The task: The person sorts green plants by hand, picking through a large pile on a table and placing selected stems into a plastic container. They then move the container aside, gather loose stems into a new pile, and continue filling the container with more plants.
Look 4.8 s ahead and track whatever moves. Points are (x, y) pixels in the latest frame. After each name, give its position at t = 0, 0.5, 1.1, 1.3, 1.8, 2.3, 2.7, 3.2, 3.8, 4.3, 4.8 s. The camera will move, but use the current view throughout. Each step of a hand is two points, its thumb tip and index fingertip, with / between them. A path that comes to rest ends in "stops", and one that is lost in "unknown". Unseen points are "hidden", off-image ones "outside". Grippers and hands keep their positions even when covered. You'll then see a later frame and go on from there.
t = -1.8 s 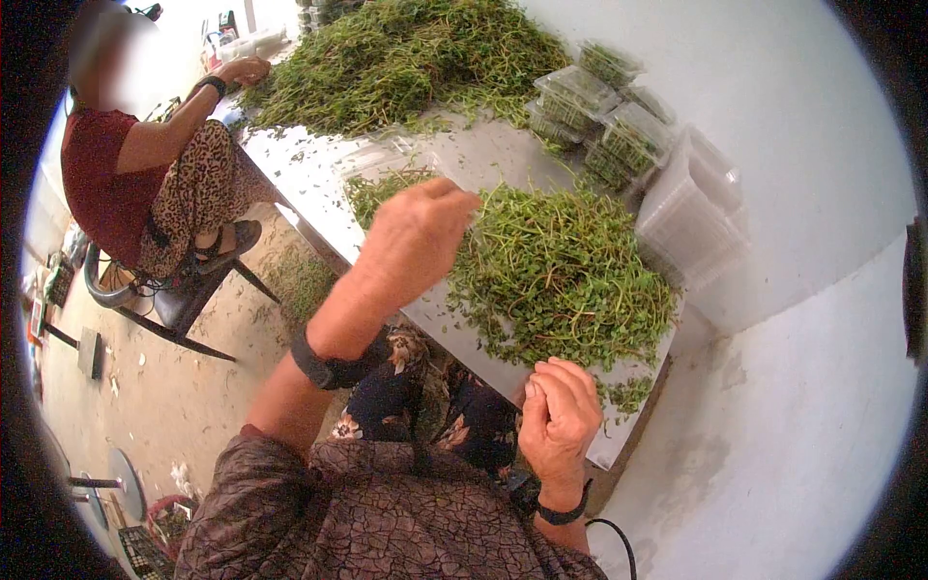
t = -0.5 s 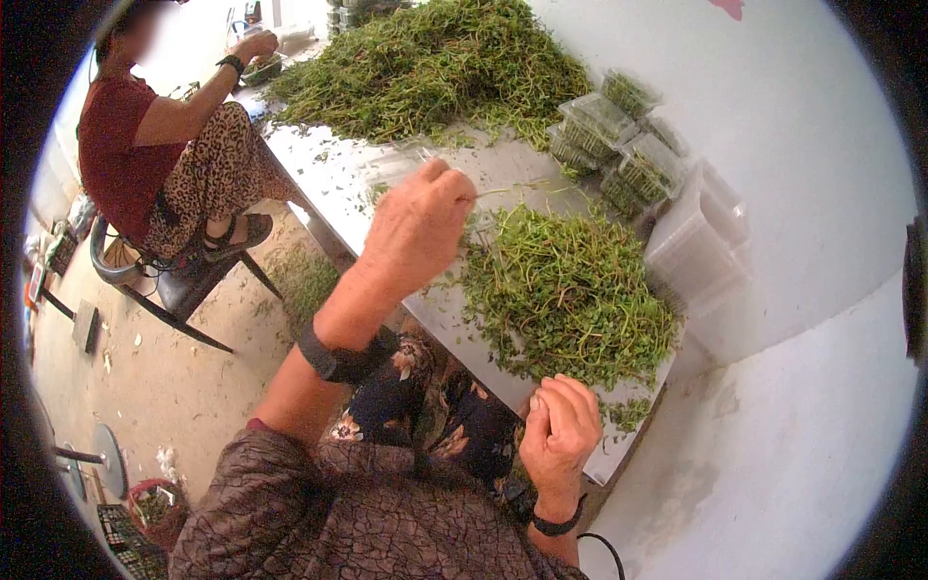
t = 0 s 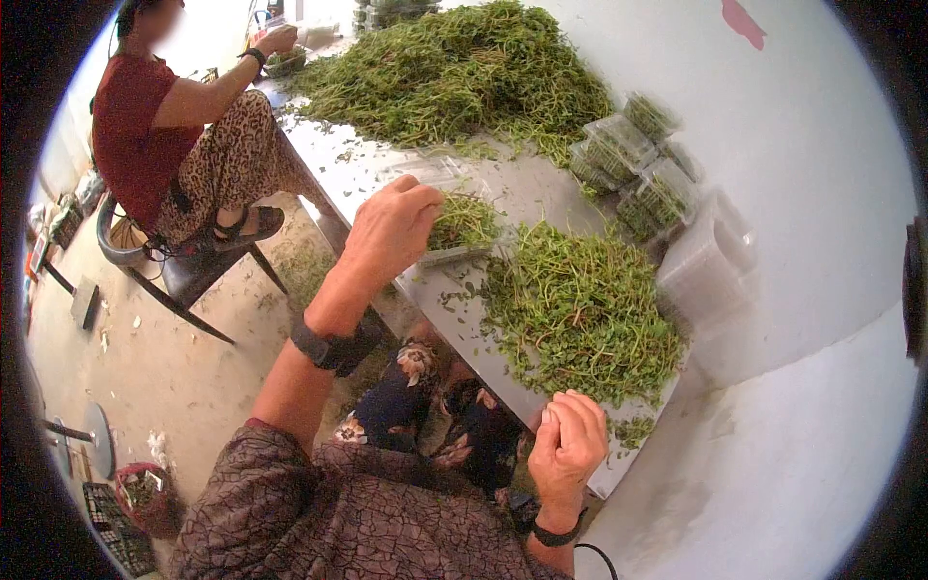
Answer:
left hand: (430, 211)/(433, 206) (400, 199)/(409, 190) (380, 191)/(389, 176) (389, 186)/(396, 172) (388, 183)/(395, 168) (383, 183)/(393, 170) (385, 184)/(392, 171) (386, 184)/(393, 171) (386, 184)/(387, 168) stops
right hand: (554, 412)/(555, 406) (554, 411)/(554, 404) (608, 289)/(609, 266) (584, 207)/(582, 193) (477, 226)/(464, 205) (462, 236)/(455, 227) (441, 244)/(429, 226) (476, 231)/(465, 212) (545, 249)/(543, 232) (610, 311)/(610, 295) (608, 313)/(611, 297)

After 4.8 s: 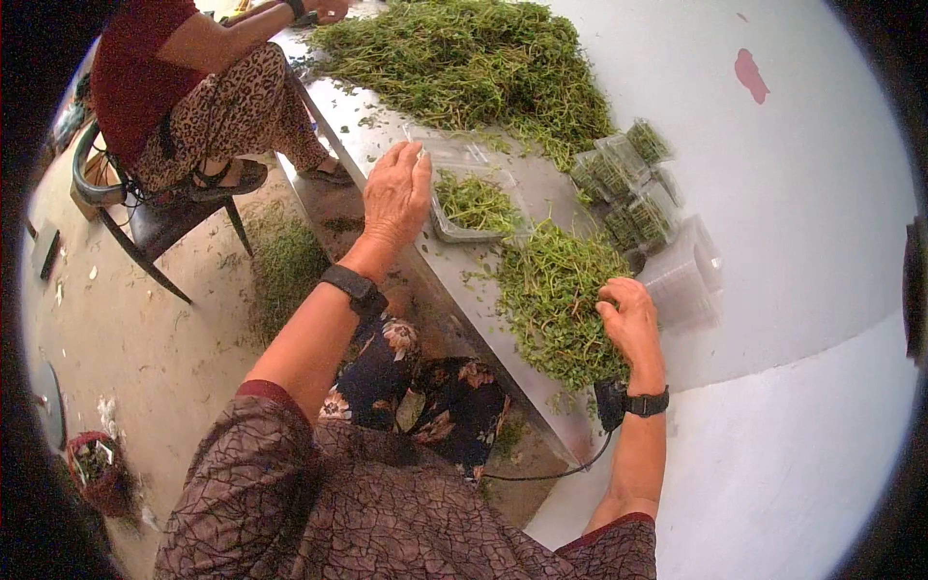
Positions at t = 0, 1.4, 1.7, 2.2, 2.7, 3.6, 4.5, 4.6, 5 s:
green plant sprig: hidden hidden hidden (566, 213) (528, 207) (487, 201) hidden hidden hidden
left hand: (423, 159)/(416, 146) (511, 187)/(510, 182) (454, 158)/(458, 142) (440, 158)/(436, 149) (451, 165)/(452, 158) stops
right hand: (600, 308)/(603, 295) (578, 265)/(585, 269) (594, 257)/(592, 255) (580, 222)/(579, 214) (540, 203)/(538, 195) (498, 218)/(496, 207) (589, 254)/(593, 258) (595, 251)/(596, 253) (596, 215)/(592, 207)

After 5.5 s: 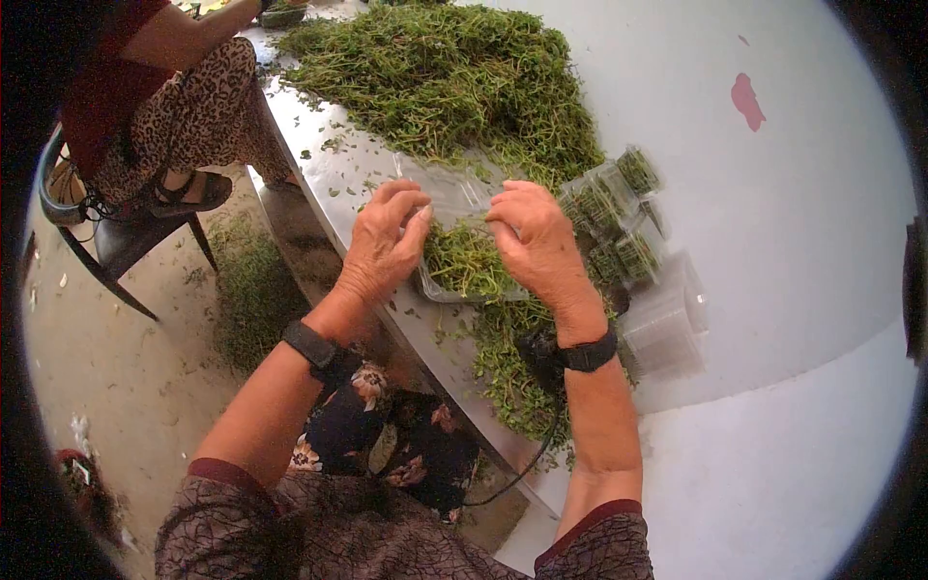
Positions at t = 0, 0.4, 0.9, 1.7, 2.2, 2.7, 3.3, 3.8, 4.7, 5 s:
green plant sprig: (476, 220) (463, 214) (458, 230) hidden hidden hidden hidden hidden hidden hidden
small bunch of green stems: hidden hidden hidden hidden hidden hidden (622, 300) (547, 255) (447, 266) (451, 257)
right hand: (497, 223)/(498, 218) (497, 243)/(491, 232) (484, 243)/(474, 231) (592, 351)/(594, 336) (599, 349)/(601, 346) (601, 331)/(599, 325) (649, 309)/(642, 303) (582, 253)/(570, 240) (468, 268)/(458, 249) (485, 267)/(471, 247)

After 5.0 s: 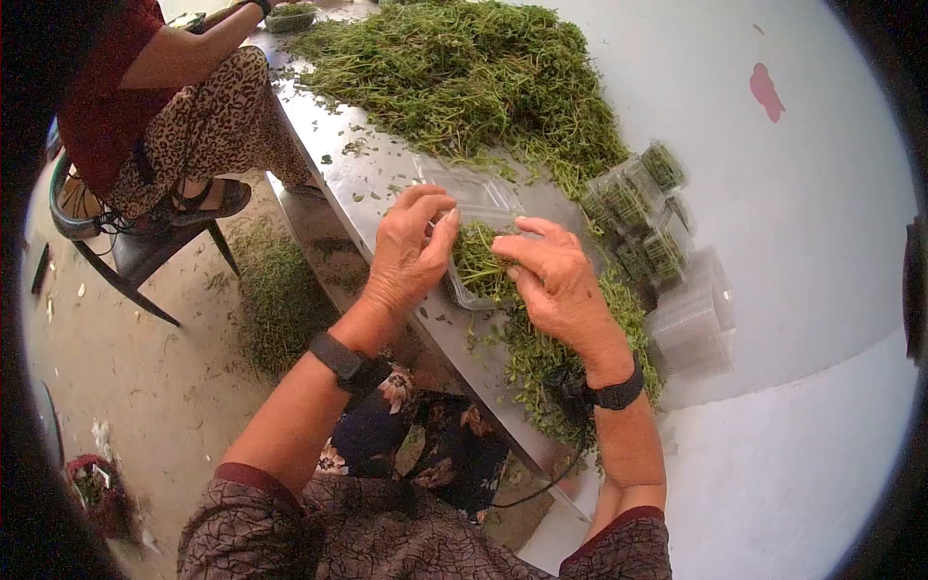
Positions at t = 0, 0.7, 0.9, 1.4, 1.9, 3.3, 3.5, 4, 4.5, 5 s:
green plant sprig: hidden hidden hidden hidden (621, 318) (503, 266) hidden hidden hidden hidden
right hand: (516, 270)/(501, 250) (509, 278)/(488, 256) (510, 280)/(489, 259) (609, 326)/(609, 312) (627, 324)/(625, 321) (537, 277)/(532, 259) (519, 274)/(515, 256) (522, 263)/(519, 247) (579, 320)/(581, 295) (595, 312)/(597, 295)

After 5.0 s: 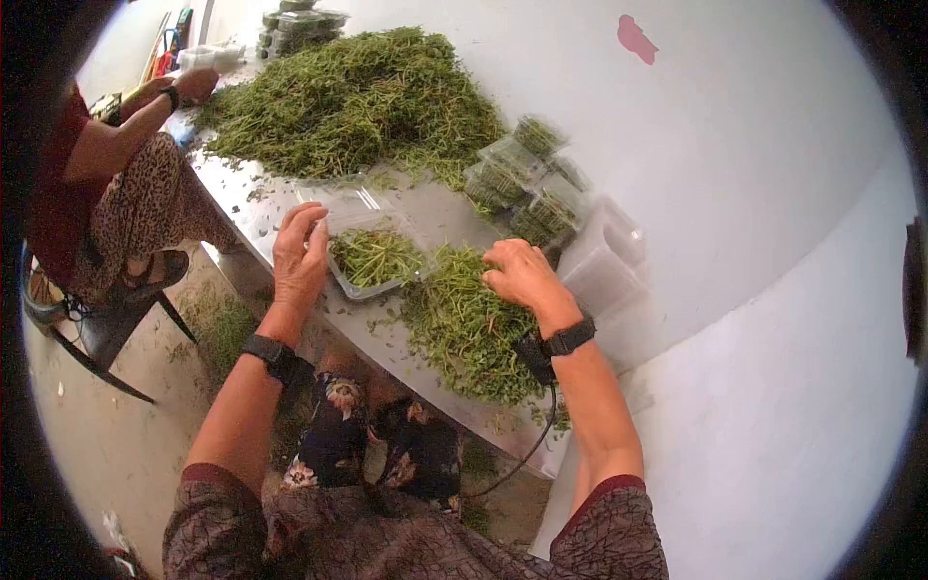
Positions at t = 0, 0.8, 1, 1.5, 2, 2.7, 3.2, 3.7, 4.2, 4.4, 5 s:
green plant sprig: hidden (490, 236) (477, 223) (428, 245) (420, 247) hidden hidden hidden hidden hidden hidden
leafy green plant stem: hidden hidden hidden hidden hidden (461, 244) (446, 199) (402, 228) (386, 249) (376, 250) hidden
left hand: (321, 223)/(324, 211) (322, 228)/(327, 221) (322, 225)/(326, 220) (324, 221)/(327, 217) (330, 223)/(330, 218) (327, 223)/(329, 219) (328, 225)/(329, 219) (329, 225)/(328, 218) (331, 224)/(329, 220) (331, 224)/(329, 219) (376, 289)/(371, 254)
right hand: (488, 279)/(488, 264) (492, 240)/(491, 234) (477, 218)/(474, 213) (433, 233)/(428, 226) (433, 245)/(428, 235) (466, 240)/(466, 242) (469, 173)/(466, 179) (419, 212)/(418, 204) (407, 239)/(402, 233) (397, 246)/(391, 239) (404, 284)/(398, 272)

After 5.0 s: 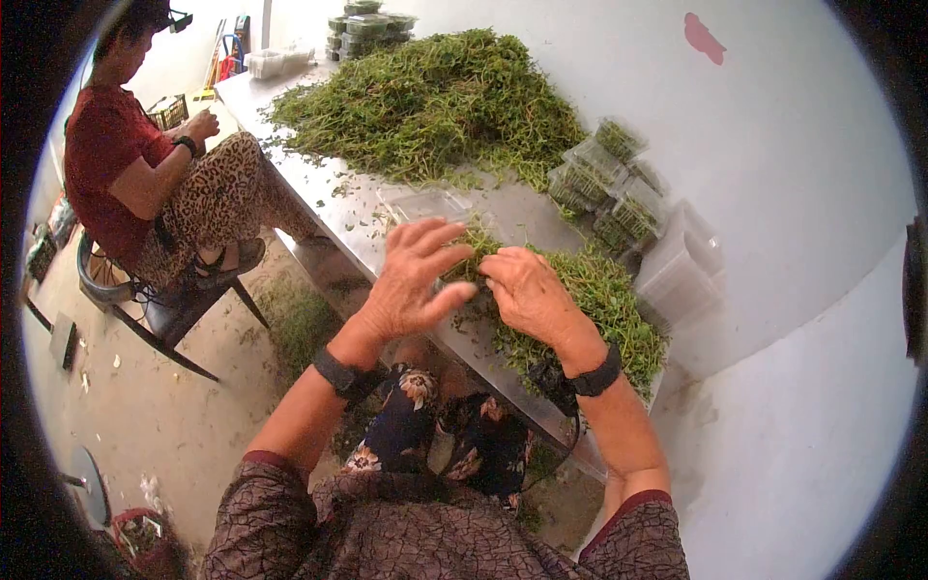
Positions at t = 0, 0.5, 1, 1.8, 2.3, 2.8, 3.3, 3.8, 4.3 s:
left hand: (464, 286)/(461, 251) (465, 307)/(463, 280) (456, 305)/(463, 272) (493, 281)/(489, 249) (499, 255)/(495, 244) (474, 292)/(477, 266) (494, 263)/(491, 247) (500, 258)/(493, 249) (424, 241)/(434, 222)
right hand: (491, 283)/(486, 270) (487, 259)/(476, 250) (503, 260)/(491, 246) (544, 374)/(545, 355) (551, 394)/(554, 376) (541, 424)/(545, 403) (545, 416)/(545, 400) stops

